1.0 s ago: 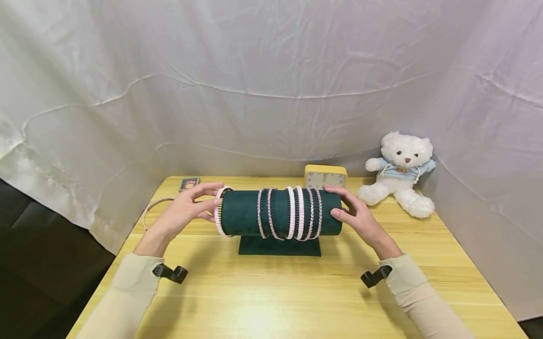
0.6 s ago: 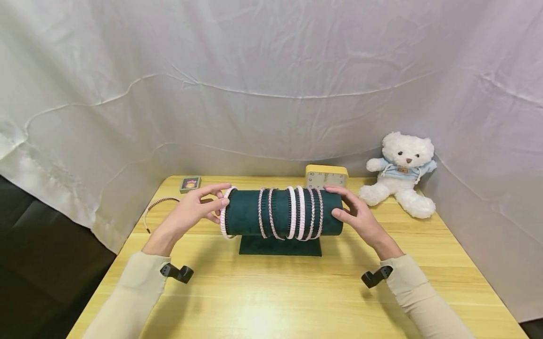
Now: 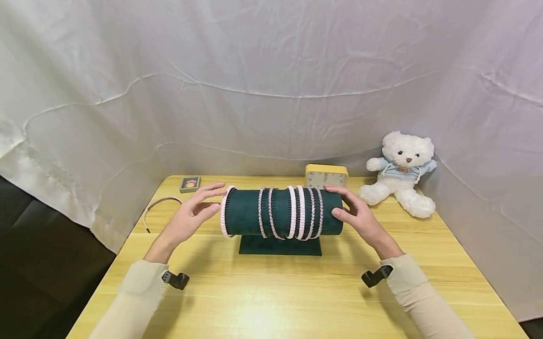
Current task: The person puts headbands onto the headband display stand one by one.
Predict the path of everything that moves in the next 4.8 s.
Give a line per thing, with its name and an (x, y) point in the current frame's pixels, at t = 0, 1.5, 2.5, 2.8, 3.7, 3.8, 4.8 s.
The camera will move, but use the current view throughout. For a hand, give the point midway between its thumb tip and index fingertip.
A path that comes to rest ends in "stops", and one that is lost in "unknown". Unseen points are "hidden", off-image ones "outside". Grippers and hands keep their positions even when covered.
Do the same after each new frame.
pale pink toothed headband: (223, 212) (236, 212) (249, 212) stops
left hand: (224, 200) (239, 201) (253, 203) (253, 204) (232, 192) (227, 192) (161, 207)

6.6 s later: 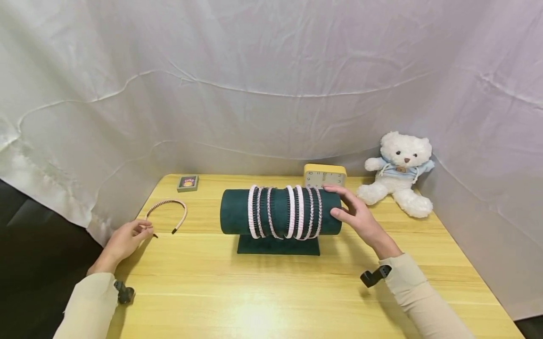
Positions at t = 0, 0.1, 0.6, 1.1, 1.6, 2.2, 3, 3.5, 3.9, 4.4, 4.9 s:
pale pink toothed headband: (162, 202) (162, 202) (162, 203) (169, 209) (177, 216) (177, 216) (177, 215) (172, 219) (169, 223) (164, 226) (162, 230)
left hand: (154, 227) (151, 225) (155, 229) (163, 237) (173, 245) (168, 227) (176, 223) (170, 226) (169, 227) stops

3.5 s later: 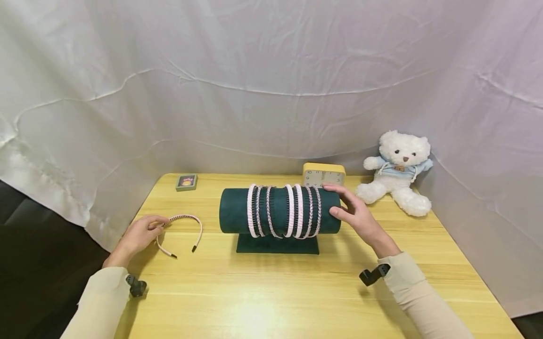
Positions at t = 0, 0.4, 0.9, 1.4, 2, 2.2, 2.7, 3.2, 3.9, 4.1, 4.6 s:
pale pink toothed headband: (171, 218) (167, 222) (163, 225) (160, 229) (159, 235) (158, 236) (157, 237) (158, 229) (174, 219) (182, 216) (201, 209)
left hand: (169, 225) (168, 226) (167, 229) (166, 229) (167, 232) (166, 233) (168, 234) (167, 221) (181, 203) (189, 200) (208, 194)

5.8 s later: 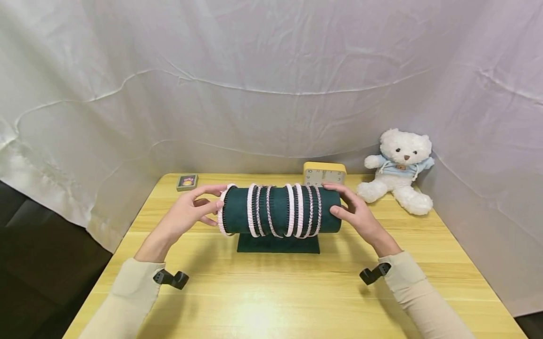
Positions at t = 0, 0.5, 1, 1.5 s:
pale pink toothed headband: (221, 210) (221, 210) (234, 210) (240, 210)
left hand: (226, 196) (224, 197) (235, 194) (243, 193)

